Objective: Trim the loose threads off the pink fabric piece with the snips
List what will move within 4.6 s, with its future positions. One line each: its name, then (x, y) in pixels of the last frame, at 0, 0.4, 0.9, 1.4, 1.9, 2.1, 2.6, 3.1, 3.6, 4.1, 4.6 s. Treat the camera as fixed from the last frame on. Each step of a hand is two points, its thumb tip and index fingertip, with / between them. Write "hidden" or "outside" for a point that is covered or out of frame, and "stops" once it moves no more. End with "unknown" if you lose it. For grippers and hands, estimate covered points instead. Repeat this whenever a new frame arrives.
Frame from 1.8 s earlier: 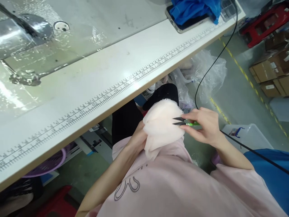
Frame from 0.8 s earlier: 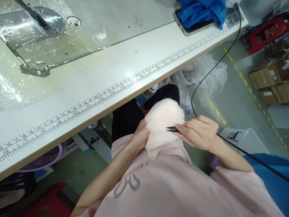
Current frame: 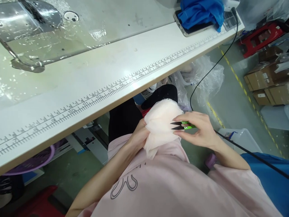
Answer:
green-handled thread snips: (184, 125) (181, 123) (182, 105) (183, 110) stops
left hand: (165, 127)/(164, 120) (165, 128)/(164, 120) (166, 131)/(164, 125) (164, 129)/(161, 120) (165, 129)/(164, 123) (165, 128)/(163, 125) (165, 128)/(164, 124) (165, 128)/(164, 123) (165, 129)/(157, 127) (166, 129)/(162, 125) (172, 128)/(159, 128)
right hand: (174, 132)/(175, 122) (172, 130)/(173, 128) (172, 107)/(174, 109) (178, 111)/(175, 101) stops

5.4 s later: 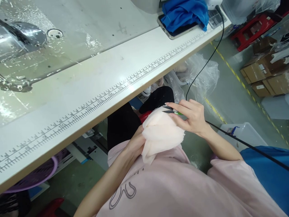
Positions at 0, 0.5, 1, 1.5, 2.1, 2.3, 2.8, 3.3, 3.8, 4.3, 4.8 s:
green-handled thread snips: (175, 112) (175, 110) (176, 113) (176, 113) (177, 115) (175, 115) (178, 108) (179, 126) (175, 132) (173, 133) (173, 133)
left hand: (165, 132)/(158, 131) (162, 131)/(160, 127) (162, 133)/(160, 127) (163, 132)/(161, 126) (162, 133)/(161, 125) (162, 133)/(160, 124) (162, 135)/(160, 126) (159, 129)/(158, 121) (160, 130)/(159, 120) (160, 129)/(160, 121) (161, 130)/(159, 124)
right hand: (170, 113)/(167, 104) (170, 111)/(166, 104) (171, 114)/(167, 106) (172, 114)/(169, 108) (173, 117)/(170, 110) (171, 117)/(169, 110) (175, 110)/(172, 104) (175, 129)/(171, 119) (170, 134)/(166, 126) (169, 134)/(166, 127) (168, 135)/(165, 127)

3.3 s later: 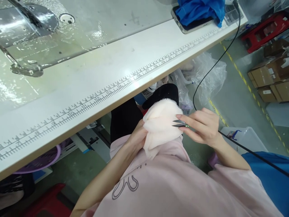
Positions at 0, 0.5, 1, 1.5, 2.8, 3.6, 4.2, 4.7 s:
pale pink fabric piece: (162, 125) (163, 125) (163, 125) (163, 126) (163, 127) (166, 130) (165, 127) (164, 125)
green-handled thread snips: (185, 124) (180, 129) (178, 130) (178, 130) (179, 129) (180, 107) (180, 119) (181, 143)
left hand: (164, 126)/(163, 118) (164, 127)/(163, 117) (165, 125)/(164, 118) (166, 127)/(164, 121) (167, 128)/(164, 120) (167, 134)/(167, 125) (166, 130)/(165, 127) (165, 129)/(164, 127)
right hand: (180, 127)/(177, 117) (175, 132)/(172, 123) (173, 131)/(171, 123) (173, 133)/(171, 124) (169, 133)/(169, 124) (172, 107)/(173, 111) (170, 122)/(170, 121) (172, 128)/(174, 136)

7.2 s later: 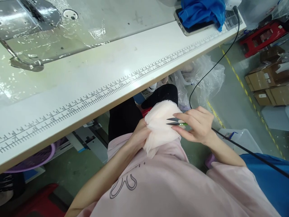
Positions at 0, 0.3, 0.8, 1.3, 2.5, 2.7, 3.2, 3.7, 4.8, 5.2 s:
green-handled thread snips: (180, 122) (177, 124) (181, 103) (188, 105) (175, 126) (175, 126) (176, 125) (183, 121) (177, 127) (177, 127)
right hand: (172, 127)/(175, 117) (167, 128)/(166, 120) (170, 103)/(174, 108) (179, 108)/(178, 103) (171, 129)/(168, 119) (171, 128)/(168, 120) (172, 128)/(168, 120) (173, 127)/(171, 118) (172, 130)/(175, 126) (171, 131)/(174, 126)

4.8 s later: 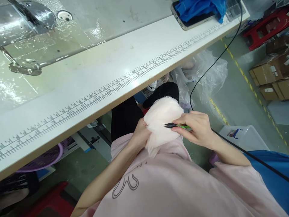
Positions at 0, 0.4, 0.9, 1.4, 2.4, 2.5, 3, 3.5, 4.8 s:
green-handled thread snips: (178, 126) (178, 126) (185, 117) (182, 128) (178, 123) (177, 123) (182, 114) (179, 125) (183, 129)
right hand: (172, 129)/(175, 125) (172, 130)/(175, 125) (179, 121)/(180, 117) (176, 132)/(180, 125) (169, 129)/(168, 123) (169, 125)/(166, 122) (173, 121)/(171, 110) (173, 128)/(171, 118) (178, 133)/(175, 123)

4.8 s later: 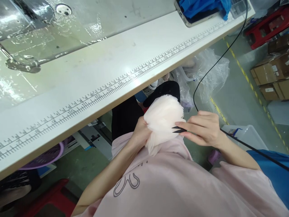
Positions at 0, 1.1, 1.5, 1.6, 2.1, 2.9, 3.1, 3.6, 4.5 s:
green-handled thread snips: (185, 129) (181, 128) (185, 126) (182, 127) (181, 128) (183, 127) (181, 127) stops
right hand: (180, 133)/(177, 123) (175, 130)/(173, 123) (179, 128)/(177, 121) (178, 129)/(176, 120) (176, 130)/(174, 121) (178, 131)/(175, 123) (177, 129)/(175, 121) stops

